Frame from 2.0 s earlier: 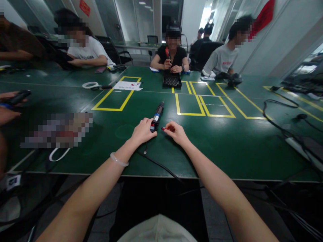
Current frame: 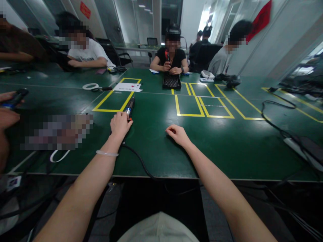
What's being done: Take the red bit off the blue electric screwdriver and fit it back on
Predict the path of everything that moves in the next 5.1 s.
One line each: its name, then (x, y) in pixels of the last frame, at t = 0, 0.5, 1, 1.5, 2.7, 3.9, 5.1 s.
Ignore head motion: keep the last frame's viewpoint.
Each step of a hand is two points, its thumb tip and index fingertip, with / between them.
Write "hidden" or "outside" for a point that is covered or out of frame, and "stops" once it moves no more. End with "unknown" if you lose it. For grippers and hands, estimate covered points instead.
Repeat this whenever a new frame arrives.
blue and black electric screwdriver: (130, 110) (128, 111) (128, 111) (128, 111) (162, 118) (150, 113) (132, 110)
small red bit: (129, 119) (147, 123) (164, 130) (165, 131) (164, 129) hidden (143, 117)
left hand: (132, 121)/(128, 118) (147, 118)/(149, 118) (165, 130)/(165, 128) (152, 121)/(151, 114) (160, 134)/(160, 121) (149, 126)/(147, 117) (143, 117)/(144, 116)

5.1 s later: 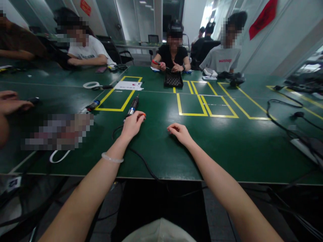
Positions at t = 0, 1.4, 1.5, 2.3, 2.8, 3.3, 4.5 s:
blue and black electric screwdriver: (133, 109) (133, 109) (133, 109) (165, 119) (167, 117) (163, 115) (132, 107)
small red bit: (144, 116) (166, 130) (165, 129) (166, 131) (165, 130) hidden (132, 115)
left hand: (144, 116)/(145, 115) (135, 124)/(129, 115) (135, 124)/(130, 116) (163, 135)/(161, 123) (166, 133)/(164, 124) (162, 130)/(159, 121) (134, 116)/(132, 114)

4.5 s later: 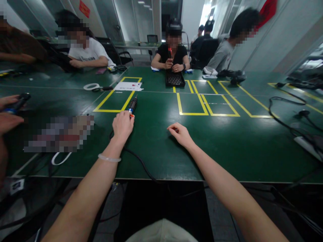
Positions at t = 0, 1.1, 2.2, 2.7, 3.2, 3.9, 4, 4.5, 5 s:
blue and black electric screwdriver: (132, 108) (129, 111) (159, 118) (164, 121) (165, 121) (136, 112) (129, 112) (123, 111) (123, 112)
small red bit: (132, 116) (166, 131) (165, 131) (164, 133) (164, 133) (140, 125) (137, 124) (122, 119) (155, 126)
left hand: (134, 117)/(132, 115) (158, 127)/(156, 125) (159, 135)/(157, 124) (163, 138)/(162, 126) (166, 137)/(162, 126) (136, 126)/(132, 118) (131, 124)/(126, 117) (124, 121)/(121, 119) (158, 123)/(158, 122)
right hand: (170, 129)/(168, 130) (166, 133)/(167, 129) (166, 133)/(168, 132) (165, 134)/(166, 134) (166, 132)/(165, 134) (171, 130)/(168, 130) (171, 130)/(168, 130) (170, 130)/(168, 130) (166, 130)/(165, 129)

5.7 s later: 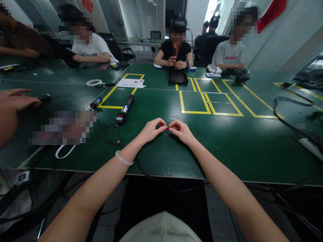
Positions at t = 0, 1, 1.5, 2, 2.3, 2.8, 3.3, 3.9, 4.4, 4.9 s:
blue and black electric screwdriver: (126, 109) (140, 109) (165, 117) (166, 118) (166, 116) (155, 112) (124, 106) stops
small red bit: (168, 128) (167, 128) (167, 130) (166, 130) (165, 129) hidden hidden (129, 109) (168, 125) (167, 127)
left hand: (167, 127)/(165, 126) (143, 125)/(138, 116) (166, 134)/(163, 121) (166, 134)/(163, 121) (167, 131)/(164, 120) (154, 126)/(150, 116) (126, 118)/(120, 110) (132, 111)/(133, 110) (169, 126)/(170, 122) (158, 120)/(158, 119)

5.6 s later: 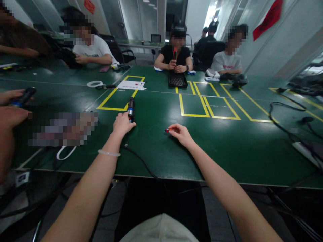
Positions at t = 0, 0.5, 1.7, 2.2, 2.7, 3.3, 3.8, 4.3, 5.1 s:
blue and black electric screwdriver: (131, 110) (167, 118) (141, 108) (130, 107) (131, 109) (131, 109) (131, 109) (131, 109) (169, 121)
small red bit: (167, 131) (169, 130) hidden (131, 118) (144, 118) (170, 129) (169, 130) stops
left hand: (135, 123)/(129, 115) (166, 134)/(165, 122) (143, 119)/(138, 113) (133, 120)/(129, 116) (144, 114)/(146, 115) (171, 129)/(168, 128) (148, 117)/(145, 110) (133, 123)/(128, 114) (165, 136)/(164, 126)

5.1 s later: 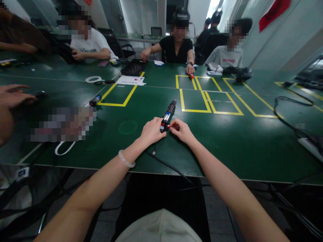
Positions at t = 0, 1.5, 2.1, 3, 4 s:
blue and black electric screwdriver: (168, 116) (126, 103) (127, 103) (127, 103) (140, 106)
small red bit: (170, 127) hidden (130, 106) (169, 125) (169, 125)
left hand: (165, 132)/(164, 121) (129, 111)/(123, 106) (132, 107)/(131, 106) (170, 128)/(169, 126) (145, 119)/(140, 110)

